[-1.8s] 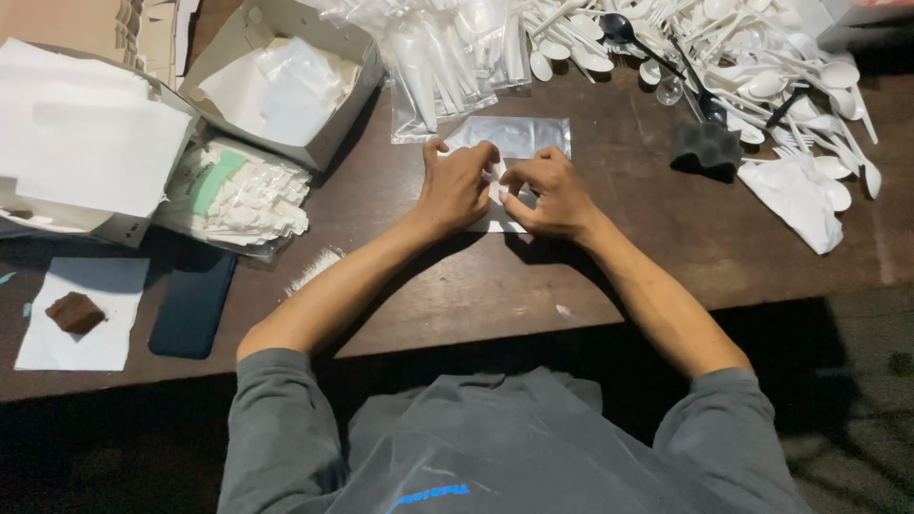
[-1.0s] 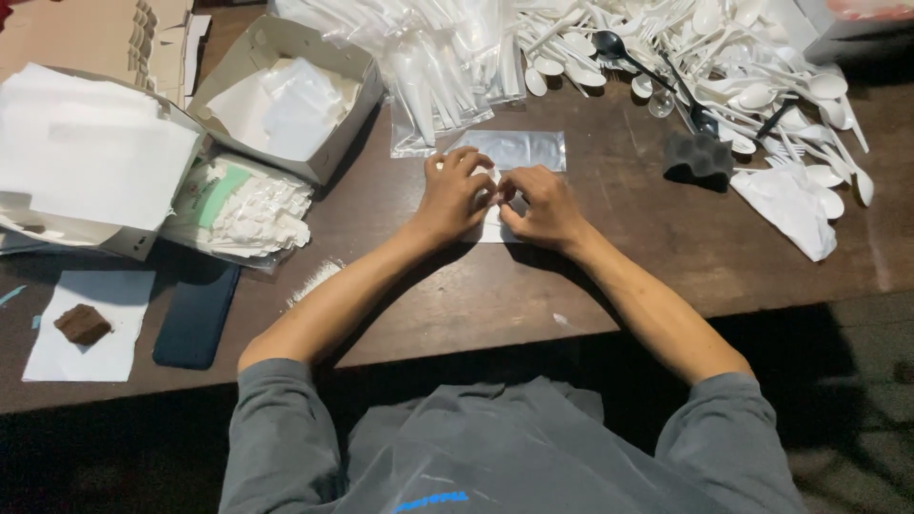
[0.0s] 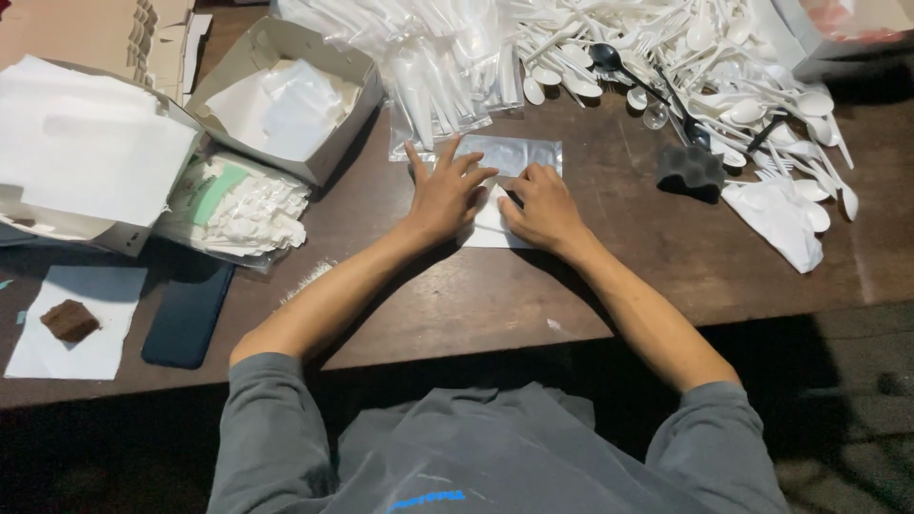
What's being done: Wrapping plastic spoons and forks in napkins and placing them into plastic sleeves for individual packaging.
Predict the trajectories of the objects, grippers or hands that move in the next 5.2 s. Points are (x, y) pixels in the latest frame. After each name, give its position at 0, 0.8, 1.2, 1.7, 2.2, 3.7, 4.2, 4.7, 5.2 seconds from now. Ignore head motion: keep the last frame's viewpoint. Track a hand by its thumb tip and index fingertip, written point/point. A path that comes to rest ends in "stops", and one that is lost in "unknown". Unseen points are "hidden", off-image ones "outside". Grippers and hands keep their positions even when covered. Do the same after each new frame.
white napkin with plastic cutlery: (493, 217) (488, 204) (489, 202) (497, 194) (507, 188) (503, 193) (504, 191) (505, 199) (500, 200)
left hand: (481, 191)/(494, 175) (474, 186)/(480, 167) (493, 201)/(490, 156) (484, 197)/(489, 169) (480, 194)/(487, 171) (494, 203)/(494, 182) (494, 199)/(496, 175) (499, 197)/(498, 182) (490, 201)/(484, 194)
right hand: (501, 199)/(507, 190) (501, 198)/(505, 188) (503, 197)/(501, 186) (518, 198)/(513, 183) (533, 189)/(525, 176) (520, 191)/(516, 181) (519, 199)/(523, 183) (513, 196)/(512, 193) (513, 202)/(518, 197)

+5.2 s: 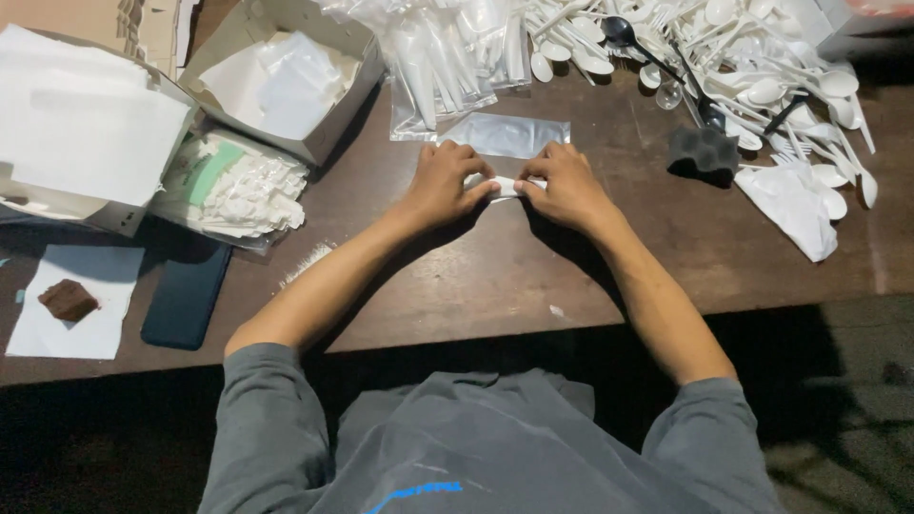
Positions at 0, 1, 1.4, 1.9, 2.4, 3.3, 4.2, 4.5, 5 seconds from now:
paper-wrapped toothpick: hidden hidden hidden hidden hidden hidden (273, 170) (400, 136) (493, 159)
left hand: (494, 186)/(489, 179) (205, 109)/(210, 127) (253, 135)/(251, 130) (253, 140)/(252, 133) (219, 137)/(220, 115) (252, 191)/(256, 178) (237, 171)/(242, 162) (285, 134)/(291, 126) (466, 162)/(478, 159)
right hand: (518, 188)/(523, 182) (327, 129)/(338, 132) (288, 110)/(292, 96) (297, 111)/(292, 99) (230, 128)/(247, 123) (286, 221)/(289, 213) (354, 153)/(339, 152) (459, 129)/(448, 126) (519, 161)/(517, 162)

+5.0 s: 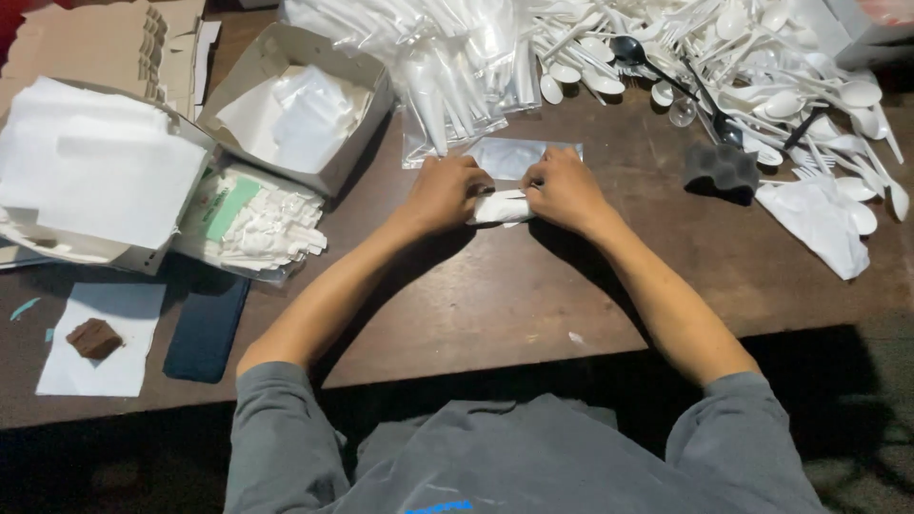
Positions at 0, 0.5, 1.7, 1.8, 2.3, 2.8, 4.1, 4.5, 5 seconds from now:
clear plastic sleeve: (514, 158) (514, 158) (477, 109) (476, 100) (460, 119) (451, 126) (468, 121) (473, 113) (490, 100)
left hand: (478, 192)/(491, 188) (463, 165)/(454, 158) (481, 45)/(471, 33) (489, 46)/(478, 16) (490, 81)/(478, 32) (488, 72)/(485, 16) (484, 99)/(482, 54) (471, 94)/(477, 55) (471, 105)/(478, 55)
right hand: (532, 188)/(529, 190) (523, 172)/(523, 168) (486, 29)/(500, 33) (496, 24)/(504, 35) (499, 57)/(497, 57) (499, 44)/(499, 47) (509, 49)/(525, 28) (529, 45)/(530, 48) (542, 45)/(531, 8)

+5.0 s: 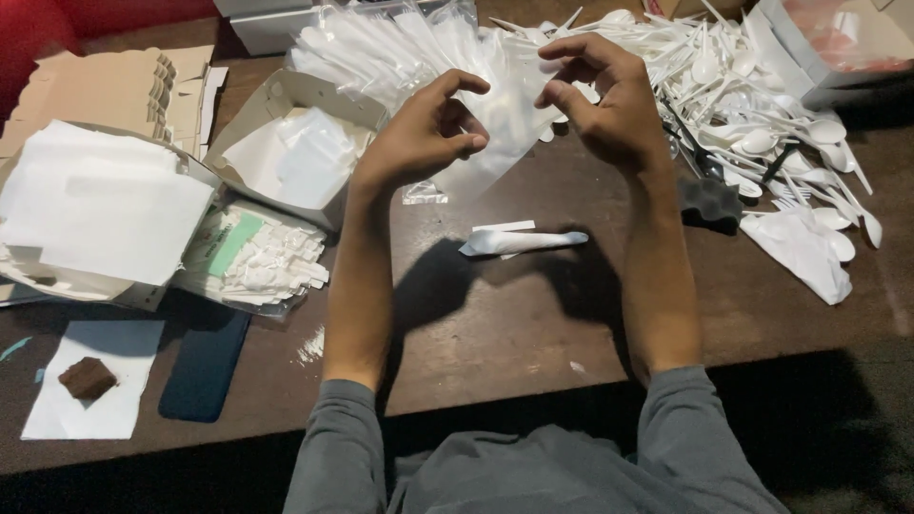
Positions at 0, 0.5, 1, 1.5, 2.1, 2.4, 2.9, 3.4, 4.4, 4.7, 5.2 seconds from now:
white napkin with plastic cutlery: (521, 243) (521, 243) (521, 243) (521, 243) (521, 243) (521, 243) (521, 243) (501, 240) (584, 137) (633, 37) (643, 40)
clear plastic sleeve: (500, 138) (508, 131) (523, 121) (534, 112) (518, 137) (469, 191) (461, 173) (439, 243) (496, 186) (494, 185) (487, 182)
left hand: (482, 142)/(488, 98) (492, 157)/(497, 112) (488, 173)/(499, 134) (479, 161)/(487, 132) (483, 136)/(476, 93) (514, 133)/(518, 110) (481, 120)/(477, 116) (484, 191)/(483, 195) (503, 141)/(496, 141) (514, 134)/(503, 112) (504, 135)/(495, 119)
right hand: (549, 89)/(540, 57) (553, 82)/(552, 57) (567, 68)/outside (594, 57)/outside (573, 72)/(600, 11) (512, 104)/(517, 49) (567, 108)/(553, 104) (502, 245)/(518, 242) (581, 103)/(587, 83) (646, 31)/(672, 22) (666, 28)/(693, 18)

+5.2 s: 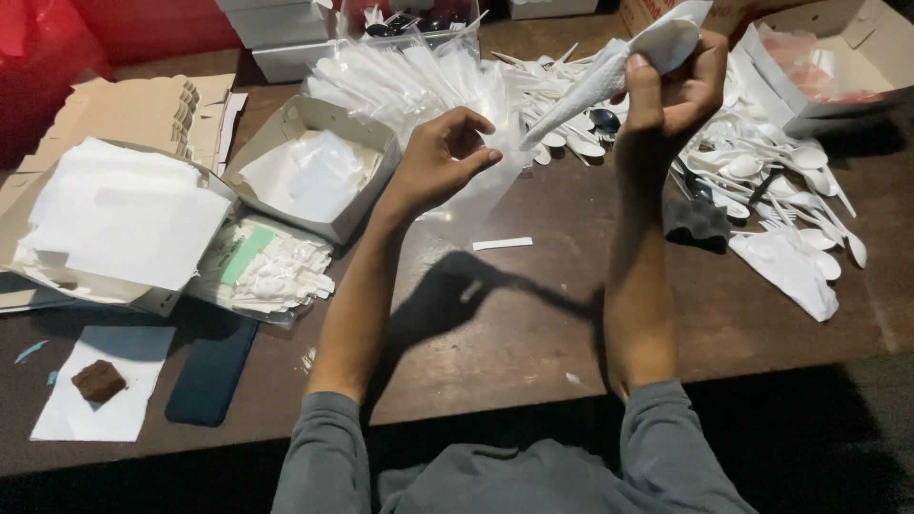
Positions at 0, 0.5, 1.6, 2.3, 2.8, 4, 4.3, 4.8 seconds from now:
white napkin with plastic cutlery: (614, 71) (532, 120) (503, 176) (475, 184) (483, 187) (488, 197) (488, 199) (498, 199)
clear plastic sleeve: (483, 197) (480, 187) (492, 185) (466, 194) (482, 177) (490, 190) (491, 192) (499, 191)
left hand: (499, 155)/(491, 140) (500, 141)/(488, 138) (506, 133)/(498, 133) (492, 127)/(483, 130) (502, 177)/(492, 119) (492, 201)/(490, 184) (491, 207)/(490, 189) (494, 212)/(490, 194)
right hand: (638, 62)/(661, 54) (545, 103)/(567, 85) (521, 132)/(521, 126) (499, 163)/(492, 137) (513, 140)/(519, 136) (508, 166)/(506, 157) (511, 171)/(510, 163) (515, 178)/(517, 174)

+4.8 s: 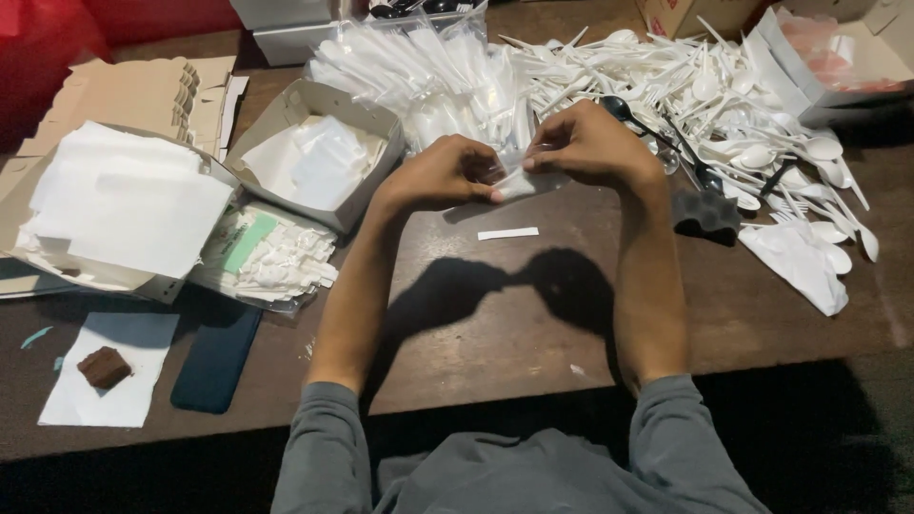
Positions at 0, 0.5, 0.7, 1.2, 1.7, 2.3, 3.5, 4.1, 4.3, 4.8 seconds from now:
white napkin with plastic cutlery: (511, 188) (515, 184) (516, 186) (519, 183) (518, 186) (548, 231) (548, 260) (549, 261) (557, 260) (558, 256)
clear plastic sleeve: (510, 180) (514, 174) (515, 176) (518, 175) (517, 177) (549, 220) (544, 253) (546, 254) (556, 252) (559, 252)
paper-wrapped toothpick: (508, 233) (508, 233) (508, 233) (508, 233) (508, 233) hidden (503, 221) (505, 227) (523, 206) (630, 204)
left hand: (505, 201)/(501, 183) (499, 204)/(483, 195) (498, 209)/(492, 194) (501, 201)/(489, 190) (504, 201)/(499, 189) (529, 227)/(521, 213) (474, 235)/(473, 218) (487, 242)/(487, 228) (509, 221)/(503, 209) (600, 213)/(593, 186)
right hand: (527, 167)/(529, 163) (538, 159)/(547, 159) (535, 173)/(542, 165) (541, 166)/(552, 166) (536, 180)/(539, 182) (575, 214)/(577, 210) (578, 214)/(578, 198) (578, 212)/(575, 197) (592, 199)/(591, 184) (655, 191)/(652, 197)

